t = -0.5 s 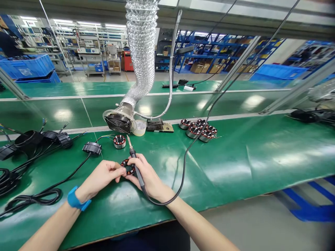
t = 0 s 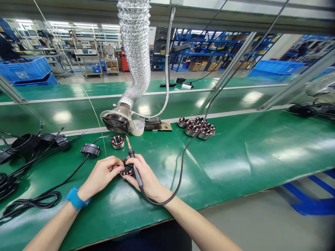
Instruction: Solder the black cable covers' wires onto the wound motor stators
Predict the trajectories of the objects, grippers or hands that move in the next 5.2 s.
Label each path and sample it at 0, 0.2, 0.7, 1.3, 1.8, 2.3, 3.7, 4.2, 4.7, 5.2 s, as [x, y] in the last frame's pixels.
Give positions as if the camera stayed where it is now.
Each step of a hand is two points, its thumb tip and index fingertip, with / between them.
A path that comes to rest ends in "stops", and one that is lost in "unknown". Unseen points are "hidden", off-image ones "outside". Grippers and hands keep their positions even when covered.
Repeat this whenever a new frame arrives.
soldering iron: [135, 167] [135, 168] [133, 167] [134, 169] [134, 169] [133, 171] [133, 175] [130, 173] [130, 171] [127, 167]
wound motor stator: [127, 168] [126, 168] [125, 169] [124, 169] [122, 170] [120, 171] [121, 171] [117, 170] [116, 170] [119, 168]
black cable cover with cord: [25, 146] [25, 146] [25, 146] [25, 146] [25, 146] [25, 146] outside outside [9, 168] [93, 190]
left hand: [124, 166]/[123, 169] [120, 164]/[119, 166] [118, 161]/[115, 168] [118, 164]/[128, 162] [116, 164]/[115, 170] [119, 156]/[119, 164] outside unknown
right hand: [126, 176]/[125, 164] [126, 176]/[125, 165] [127, 176]/[124, 166] [125, 177]/[123, 165] [125, 178]/[122, 166] [124, 177]/[122, 167] [126, 176]/[121, 168] [122, 175]/[119, 166] [123, 175]/[119, 166] [118, 171]/[115, 161]

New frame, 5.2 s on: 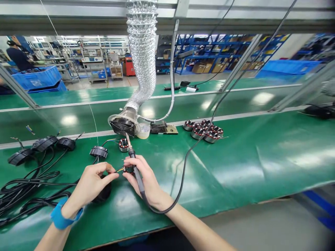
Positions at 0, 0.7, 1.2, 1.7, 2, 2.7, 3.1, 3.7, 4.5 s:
soldering iron: [136, 169] [136, 166] [128, 165] [129, 164] [133, 159] [149, 165] [150, 161] stops
black cable cover with cord: [102, 192] [101, 190] [104, 189] [100, 188] [101, 186] [102, 183] stops
left hand: [119, 173]/[114, 177] [121, 166]/[119, 170] [125, 172]/[121, 176] [121, 161]/[118, 169] [121, 158]/[117, 164] [122, 156]/[118, 162] stops
right hand: [127, 173]/[125, 163] [126, 167]/[126, 159] [119, 164]/[115, 156] [124, 162]/[118, 157] [127, 158]/[122, 151] [139, 157]/[131, 164] [142, 151]/[134, 160] [144, 151]/[135, 159] [142, 153]/[133, 159]

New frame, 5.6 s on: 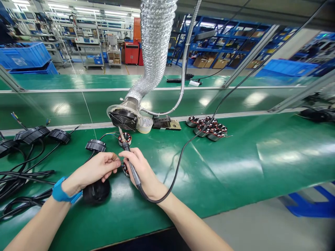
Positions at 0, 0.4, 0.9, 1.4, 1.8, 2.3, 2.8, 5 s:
soldering iron: [131, 164] [131, 164] [135, 162] [134, 161] [159, 172] [158, 174] [162, 174] [131, 169]
right hand: [128, 164]/[118, 156] [127, 165]/[117, 158] [128, 165]/[123, 154] [128, 160]/[123, 151] [143, 161]/[137, 162] [144, 163]/[136, 168] [147, 162]/[139, 167] [128, 171]/[120, 159]

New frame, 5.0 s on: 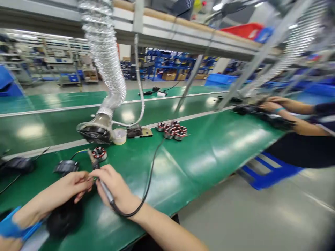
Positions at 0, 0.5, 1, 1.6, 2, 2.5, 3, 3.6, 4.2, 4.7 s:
soldering iron: [102, 183] [110, 182] [114, 181] [128, 199] [133, 194] [134, 193] [109, 183] stops
black cable cover with cord: [65, 219] [65, 219] [65, 221] [66, 222] [65, 221] [64, 221] [63, 221] [63, 217] [63, 217] [68, 204]
left hand: [95, 182]/[90, 190] [93, 184]/[87, 189] [96, 184]/[90, 190] [96, 183]/[90, 189] [95, 184]/[90, 189] [95, 184]/[89, 190] [94, 185]/[88, 191] [99, 185]/[86, 193] [97, 177]/[87, 190] [95, 170]/[89, 179]
right hand: [98, 186]/[89, 175] [102, 186]/[96, 176] [106, 181]/[101, 173] [116, 190]/[109, 195] [121, 185]/[114, 189] [121, 184]/[115, 186] [102, 190]/[99, 169] [103, 191]/[99, 173] stops

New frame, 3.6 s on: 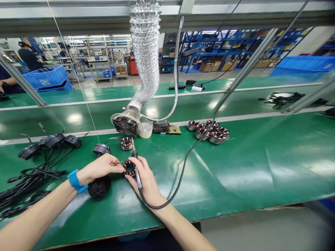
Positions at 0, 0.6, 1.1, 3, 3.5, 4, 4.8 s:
soldering iron: [137, 171] [137, 171] [138, 171] [184, 142] [179, 147] [175, 150] [173, 151]
wound motor stator: [129, 168] [130, 168] [130, 167] hidden hidden [100, 102] [100, 102]
black cable cover with cord: [99, 186] [99, 186] [102, 178] hidden [98, 119] stops
left hand: [128, 169]/[117, 172] [127, 162]/[118, 171] [125, 156]/[119, 162] unknown
right hand: [130, 175]/[129, 159] [130, 175]/[129, 159] [130, 174]/[130, 158] [180, 144]/[179, 136] [179, 146]/[176, 137] [167, 148]/[167, 141] [166, 148]/[165, 141]

